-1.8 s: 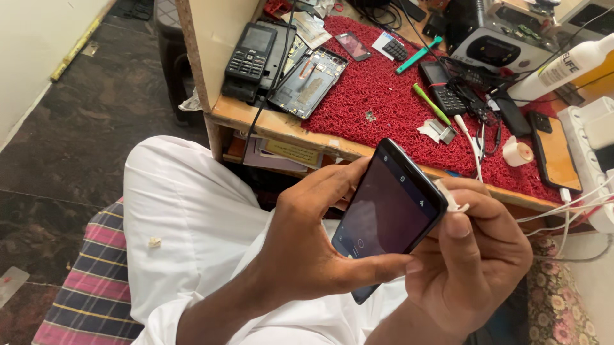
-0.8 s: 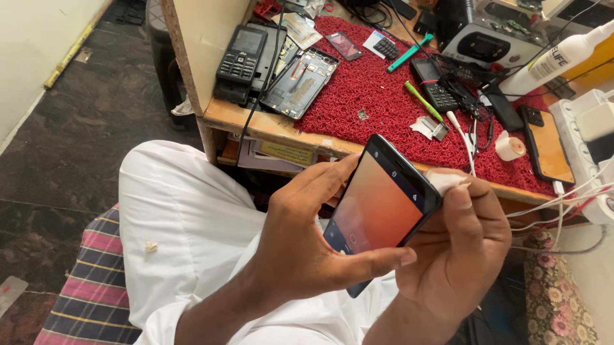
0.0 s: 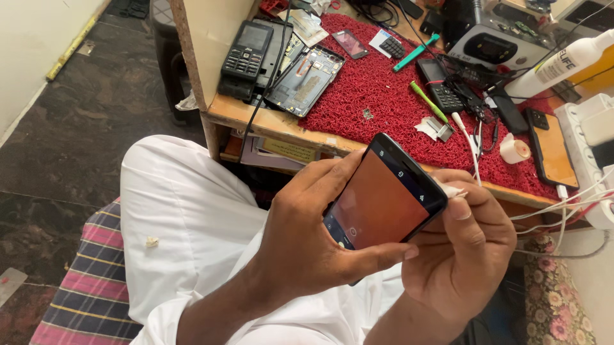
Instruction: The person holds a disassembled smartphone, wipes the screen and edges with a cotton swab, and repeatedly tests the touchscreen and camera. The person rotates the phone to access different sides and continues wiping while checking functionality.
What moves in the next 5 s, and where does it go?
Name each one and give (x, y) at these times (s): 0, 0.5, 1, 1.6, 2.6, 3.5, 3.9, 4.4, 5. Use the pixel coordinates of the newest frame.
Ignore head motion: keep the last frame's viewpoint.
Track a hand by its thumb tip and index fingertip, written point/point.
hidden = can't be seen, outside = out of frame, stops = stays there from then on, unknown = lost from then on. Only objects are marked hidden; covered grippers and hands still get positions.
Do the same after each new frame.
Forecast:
disassembled black smartphone: (382, 203) (382, 202) (381, 198) (382, 197) (381, 193) (381, 199) (382, 223) (363, 239) (350, 242)
small white cotton wipe: (451, 191) (449, 176) (450, 187) (454, 185) (453, 179) (440, 189) (462, 213) (508, 195) hidden
left hand: (408, 258)/(361, 155) (410, 252)/(364, 156) (406, 254)/(361, 144) (406, 245)/(363, 141) (409, 244)/(354, 138) (407, 250)/(378, 145) (380, 267)/(389, 161) (335, 260)/(389, 181) (295, 215)/(394, 183)
right hand: (462, 203)/(443, 196) (470, 186)/(445, 182) (468, 206)/(442, 202) (470, 197)/(456, 195) (467, 192)/(453, 185) (451, 197)/(440, 193) (479, 229)/(462, 218) (521, 212)/(502, 218) (361, 170)/(367, 168)

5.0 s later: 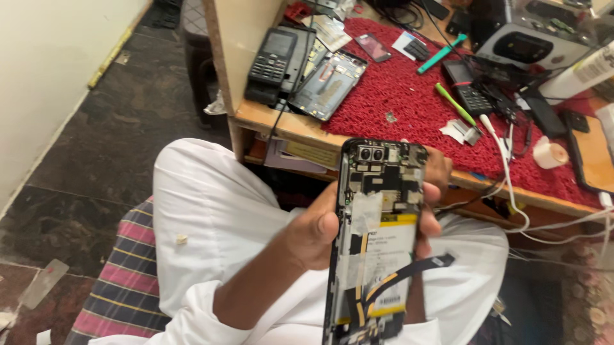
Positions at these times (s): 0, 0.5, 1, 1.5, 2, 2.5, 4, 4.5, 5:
disassembled black smartphone: (377, 244) (389, 238) (386, 237) (394, 189) (382, 164) (378, 163) (340, 154) (315, 144) (321, 126)
left hand: (329, 218)/(420, 191) (331, 194)/(434, 204) (329, 193)/(430, 205) (417, 229)/(389, 146) (409, 196)/(351, 130) (404, 191)/(343, 125) (371, 171)/(299, 113) (325, 147)/(275, 104) (290, 119)/(293, 96)
right hand: (386, 176)/(392, 175) (369, 187)/(375, 184) (366, 191)/(375, 187) (417, 156)/(426, 152) (460, 173)/(448, 168) (360, 235)/(387, 184) (438, 171)/(388, 134) (376, 154)/(357, 133) (359, 140)/(347, 116)

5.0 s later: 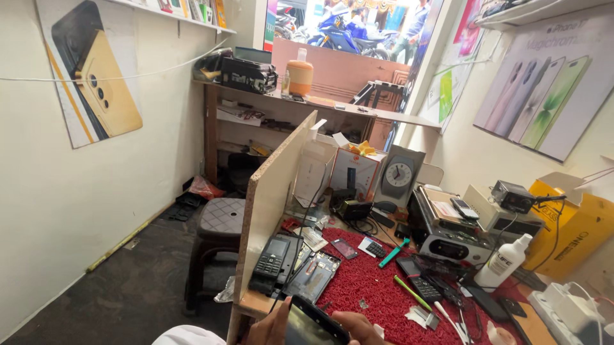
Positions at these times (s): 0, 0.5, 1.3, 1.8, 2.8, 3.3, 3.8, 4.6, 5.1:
disassembled black smartphone: (312, 328) (317, 330) outside outside outside outside outside outside outside
left hand: (284, 320)/(288, 298) (293, 325)/(292, 301) outside/(300, 301) outside outside/(335, 344) outside/(334, 341) outside/(331, 342) outside/(312, 327) outside/(311, 325)
right hand: (349, 342)/(336, 315) outside/(342, 318) outside/(355, 338) outside outside outside outside outside outside

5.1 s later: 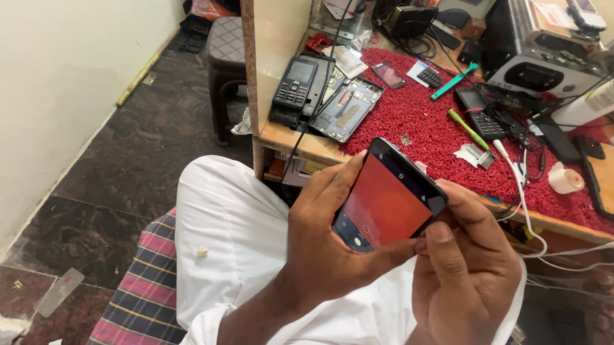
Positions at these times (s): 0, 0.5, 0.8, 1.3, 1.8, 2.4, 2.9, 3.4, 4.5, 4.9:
disassembled black smartphone: (386, 201) (388, 202) (387, 203) (385, 205) (385, 205) (385, 205) (385, 205) (380, 192) (475, 92) (461, 78)
left hand: (418, 248)/(359, 157) (419, 252)/(360, 159) (417, 253)/(359, 159) (415, 253)/(360, 162) (415, 255)/(361, 162) (416, 256)/(360, 163) (415, 255)/(359, 161) (414, 232)/(349, 148) (501, 135)/(427, 41) (499, 118)/(407, 33)
right hand: (439, 230)/(446, 189) (440, 229)/(444, 196) (435, 231)/(444, 198) (436, 232)/(442, 201) (437, 234)/(444, 201) (436, 235)/(443, 200) (438, 229)/(445, 200) (467, 162)/(477, 150) (472, 139)/(474, 144) (464, 153)/(469, 148)

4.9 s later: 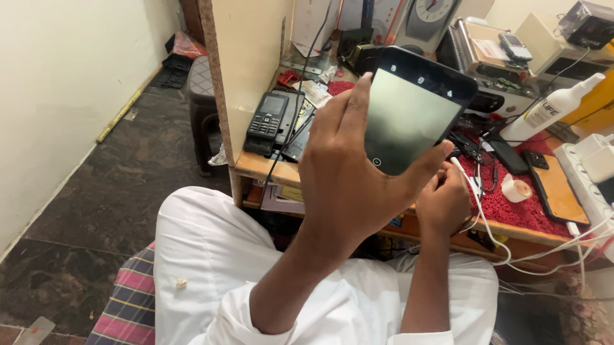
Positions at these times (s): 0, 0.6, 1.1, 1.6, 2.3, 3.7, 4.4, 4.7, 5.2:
disassembled black smartphone: (411, 117) (349, 148) (340, 217) (363, 283) (322, 297) (342, 317) (320, 316) (332, 323) (346, 326)
left hand: (444, 149)/(363, 81) (380, 166)/(339, 111) (289, 203)/(361, 171) (309, 254)/(389, 258) (276, 263)/(364, 257) (324, 317)/(359, 269) (305, 323)/(340, 270) (317, 327)/(352, 276) (326, 323)/(366, 276)
right hand: (434, 174)/(438, 169) (433, 176)/(441, 186) (414, 190)/(413, 191) (390, 274)/(385, 257) (411, 256)/(417, 242) (399, 289)/(408, 293) (491, 327)/(498, 321) (490, 321)/(493, 334) (450, 297)/(451, 296)

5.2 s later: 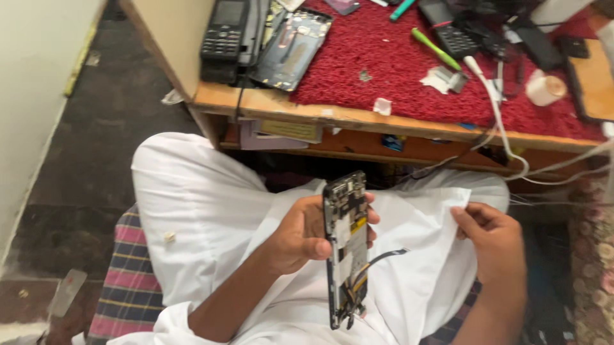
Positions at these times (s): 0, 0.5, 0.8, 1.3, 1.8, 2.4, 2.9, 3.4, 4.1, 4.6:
disassembled black smartphone: (347, 249) (369, 246) (366, 233) (370, 228) stops
left hand: (326, 250)/(366, 200) (389, 288)/(366, 198) (392, 281)/(355, 192) (395, 272)/(350, 184) (394, 274)/(350, 186) stops
right hand: (454, 209)/(455, 208) (424, 241)/(410, 229) (434, 240)/(420, 225) (429, 245)/(424, 222) (427, 247)/(417, 215) (426, 252)/(416, 217) (431, 249)/(418, 217) (429, 248)/(416, 219) stops

